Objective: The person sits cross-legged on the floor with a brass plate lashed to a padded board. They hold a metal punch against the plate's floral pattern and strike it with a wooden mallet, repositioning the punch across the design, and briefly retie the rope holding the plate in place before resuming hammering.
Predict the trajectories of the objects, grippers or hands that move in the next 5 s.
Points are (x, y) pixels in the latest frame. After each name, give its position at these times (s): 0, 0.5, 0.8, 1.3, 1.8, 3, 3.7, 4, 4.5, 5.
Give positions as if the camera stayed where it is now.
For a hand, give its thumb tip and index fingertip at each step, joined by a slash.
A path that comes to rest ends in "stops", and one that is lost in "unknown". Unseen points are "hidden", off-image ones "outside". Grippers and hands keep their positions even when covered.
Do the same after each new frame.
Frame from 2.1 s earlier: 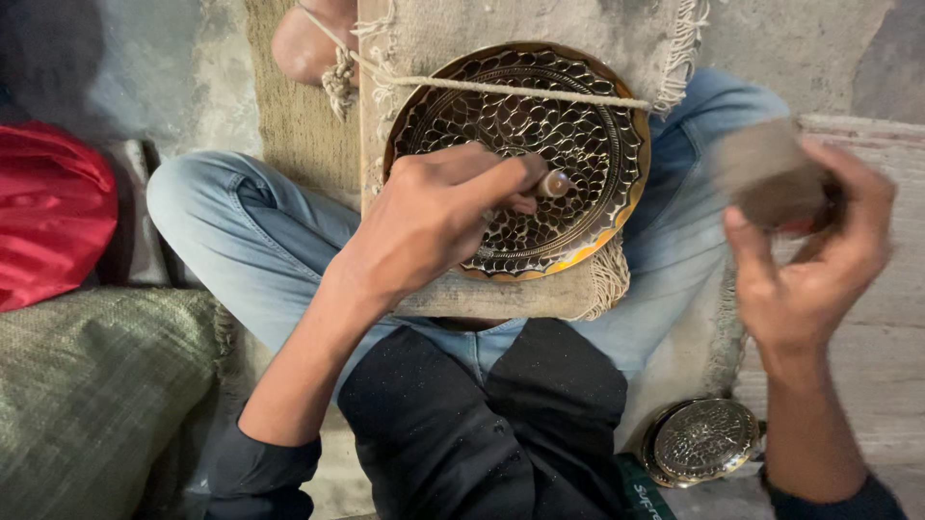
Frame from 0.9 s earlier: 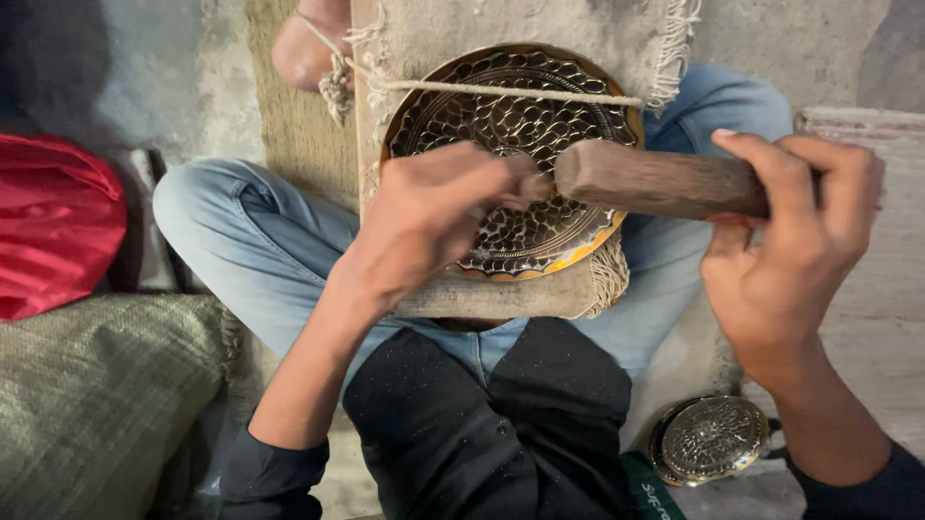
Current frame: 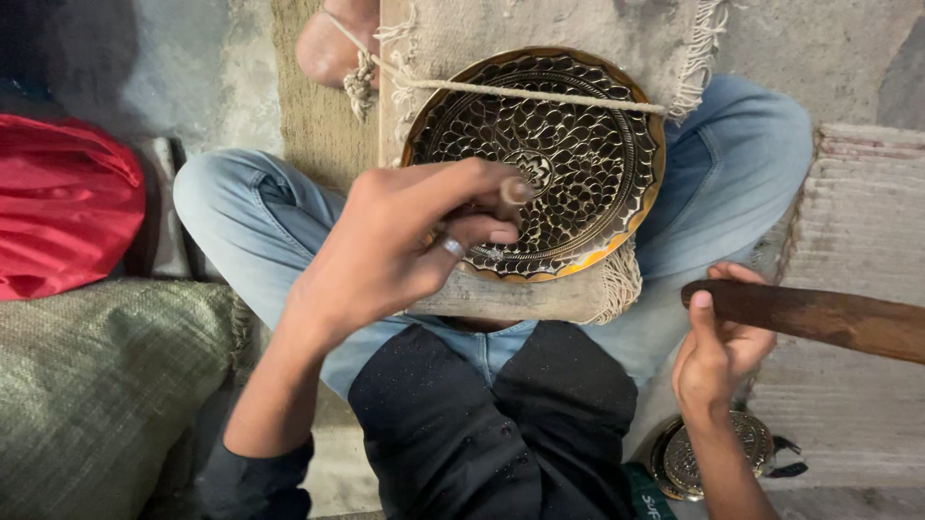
metal punch: (503, 195) (532, 219) (534, 220) (533, 217) (532, 217) (530, 215) (529, 218) (529, 219) (526, 220) (534, 206)
wooden mallet with red tape: (817, 316) (726, 276) (681, 256) (771, 251) (676, 262) (647, 249) (738, 259) (677, 252) (634, 252) (796, 216)
left hand: (489, 229)/(517, 186) (475, 224)/(548, 210) (473, 229)/(554, 214) (479, 225)/(538, 209) (479, 223)/(524, 213) (462, 215)/(537, 203) (472, 219)/(527, 204) (472, 217)/(531, 204) (484, 219)/(526, 210) (464, 218)/(533, 194)
right hand: (693, 293)/(733, 268) (658, 311)/(710, 272) (661, 300)/(717, 275) (667, 291)/(724, 267) (669, 295)/(709, 266) (679, 298)/(706, 276) (670, 294)/(711, 280) (672, 286)/(718, 260) (668, 308)/(690, 272) (684, 290)/(738, 280)

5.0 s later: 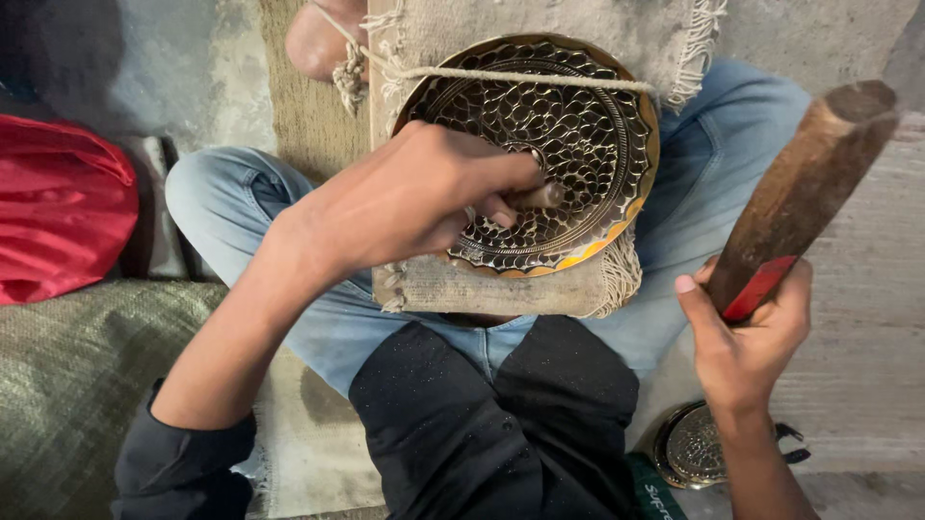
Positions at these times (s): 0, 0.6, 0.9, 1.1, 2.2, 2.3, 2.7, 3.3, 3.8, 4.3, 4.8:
wooden mallet with red tape: (796, 202) (726, 221) (713, 224) (680, 226) (772, 219) (660, 218) (648, 220) (749, 247) (845, 245) (792, 233) (679, 218)
left hand: (462, 211)/(531, 186) (459, 220)/(520, 183) (464, 207)/(514, 182) (475, 212)/(507, 184) (464, 206)/(520, 183) (457, 212)/(520, 183) (462, 211)/(518, 186) (464, 208)/(514, 186) (475, 202)/(515, 176) (468, 201)/(516, 180) (463, 209)/(511, 188)
right hand: (684, 279)/(739, 268) (706, 243)/(775, 213) (693, 250)/(727, 215) (689, 262)/(711, 212) (680, 254)/(725, 230) (684, 259)/(717, 237) (691, 263)/(715, 239) (683, 270)/(706, 243) (698, 243)/(776, 225) (695, 256)/(715, 261) (695, 261)/(727, 241)

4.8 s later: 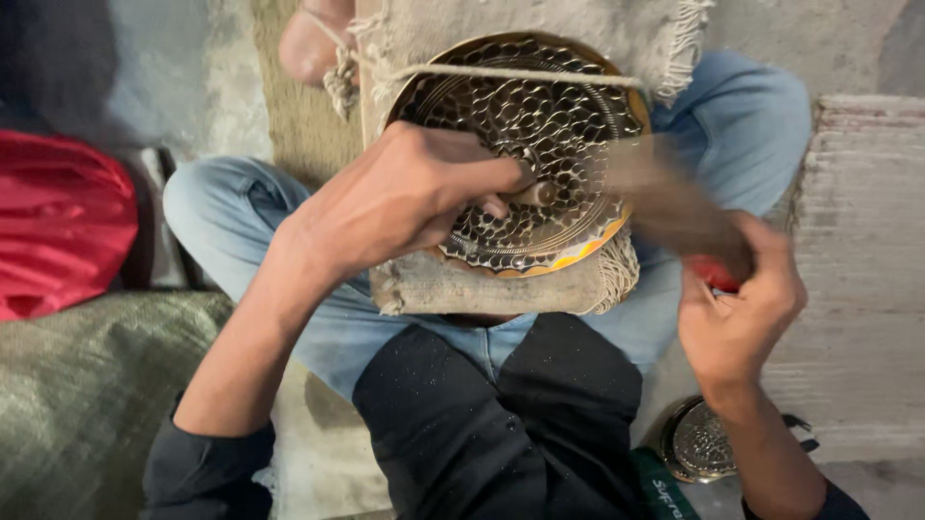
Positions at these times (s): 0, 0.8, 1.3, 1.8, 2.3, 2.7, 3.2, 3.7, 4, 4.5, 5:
metal punch: (526, 195) (520, 202) (514, 167) (534, 179) (533, 189) (531, 187) (526, 187) (532, 188) (528, 188) stops
wooden mallet with red tape: (678, 211) (672, 224) (831, 204) (853, 239) (741, 223) (703, 215) (644, 207) (733, 219) (683, 203) (795, 205) (647, 200)
left hand: (460, 210)/(507, 187) (453, 207)/(507, 189) (458, 181)/(519, 147) (462, 197)/(524, 167) (464, 198)/(517, 176) (458, 202)/(514, 177) (455, 204)/(508, 183) (455, 204)/(514, 178) (449, 205)/(514, 178) (458, 198)/(515, 172) (450, 202)/(507, 176)
right hand: (695, 254)/(727, 232) (680, 253)/(714, 228) (686, 259)/(755, 223) (735, 255)/(826, 217) (718, 233)/(783, 212) (712, 234)/(756, 201) (697, 239)/(714, 211) (692, 233)/(733, 203) (706, 231)/(738, 214) (698, 229)/(725, 232) (705, 237)/(725, 218)

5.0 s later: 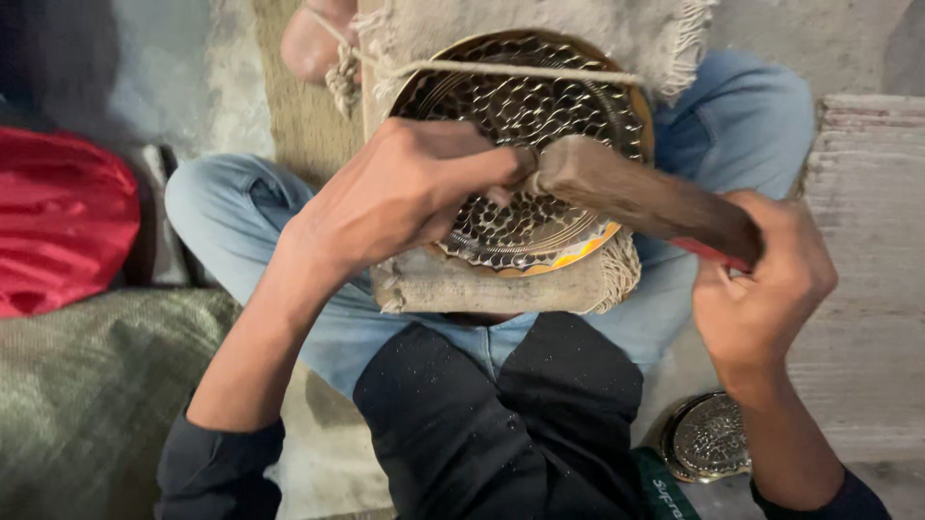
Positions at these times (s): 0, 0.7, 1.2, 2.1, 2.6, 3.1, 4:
metal punch: (528, 183) (530, 187) (523, 189) (544, 181) (544, 182) (482, 148) (543, 171)
wooden mallet with red tape: (650, 199) (787, 210) (640, 213) (813, 232) (724, 195) (819, 226) (811, 197)
left hand: (453, 200)/(511, 174) (456, 197)/(514, 176) (448, 201)/(499, 179) (467, 200)/(535, 161) (467, 200)/(532, 168) (490, 167)/(513, 139) (474, 191)/(529, 154)
right hand: (708, 237)/(729, 218) (705, 231)/(762, 206) (702, 248)/(718, 220) (700, 254)/(718, 233) (714, 206)/(753, 171) (710, 233)/(774, 199) (733, 222)/(810, 205)

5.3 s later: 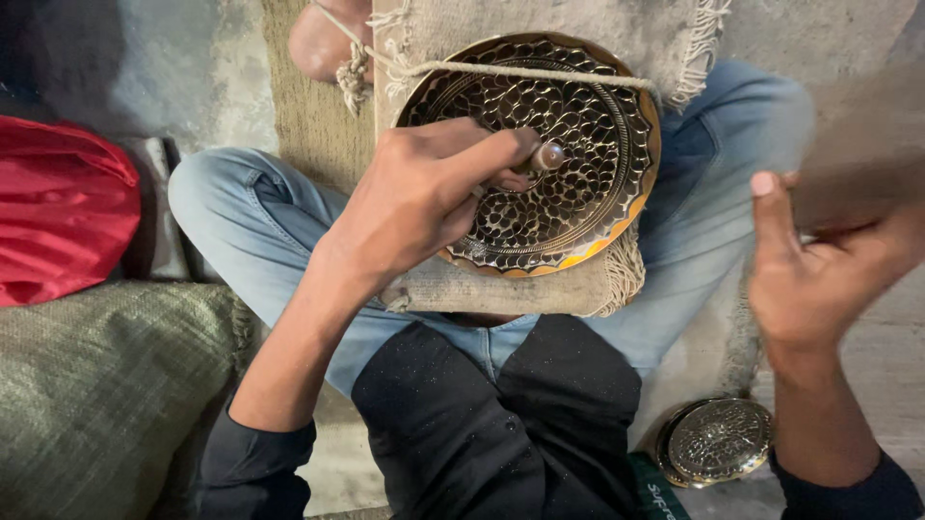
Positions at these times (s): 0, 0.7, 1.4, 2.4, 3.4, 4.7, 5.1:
metal punch: (539, 160) (539, 160) (529, 164) (524, 173) (517, 192) (522, 182) (521, 182)
wooden mallet with red tape: (860, 159) (750, 161) (687, 151) (659, 168) (810, 215) (816, 219) (765, 237)
left hand: (473, 184)/(521, 148) (465, 188)/(517, 149) (457, 193)/(518, 146) (444, 196)/(514, 151) (441, 211)/(509, 178) (445, 207)/(509, 170) (447, 203)/(509, 176)
right hand: (767, 195)/(816, 168) (752, 184)/(779, 165) (754, 184)/(770, 171) (730, 194)/(742, 178) (695, 266)/(735, 235) (675, 252)/(703, 245) (677, 244)/(709, 252)

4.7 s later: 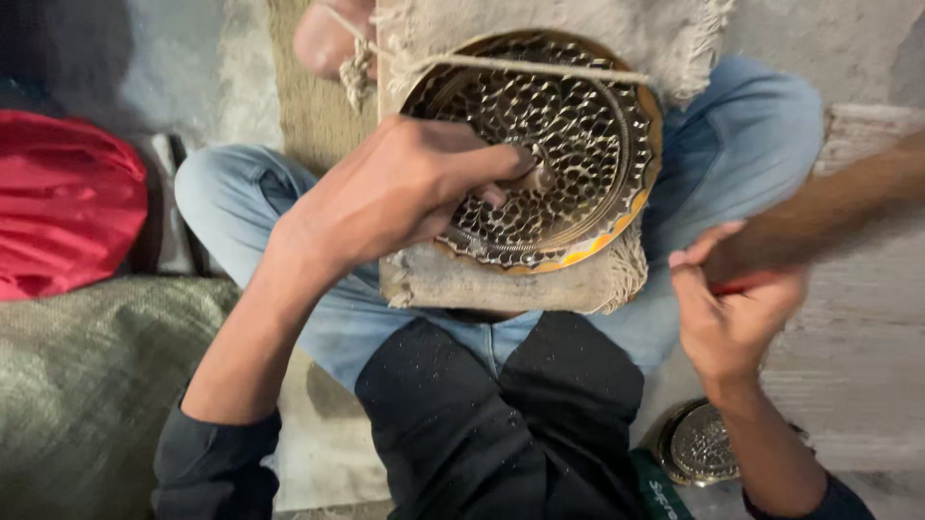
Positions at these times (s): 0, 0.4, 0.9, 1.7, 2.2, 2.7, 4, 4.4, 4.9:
metal punch: (526, 179) (525, 180) (525, 176) (516, 179) (514, 179) (513, 183) (496, 183) (490, 177) (495, 171)
wooden mallet with red tape: (824, 218) (772, 236) (841, 247) (767, 203) (637, 212) (623, 218) (737, 206) (696, 202) (731, 189)
left hand: (449, 205)/(514, 167) (452, 201)/(513, 174) (440, 202)/(506, 172) (443, 197)/(505, 167) (442, 201)/(499, 171) (452, 197)/(501, 170) (427, 210)/(488, 170) stops
right hand: (680, 251)/(709, 244) (682, 243)/(714, 251) (686, 248)/(723, 247) (694, 249)/(767, 209) (678, 262)/(699, 219) (665, 263)/(693, 226) (693, 248)/(766, 214) (671, 252)/(728, 215) (686, 247)/(738, 202)

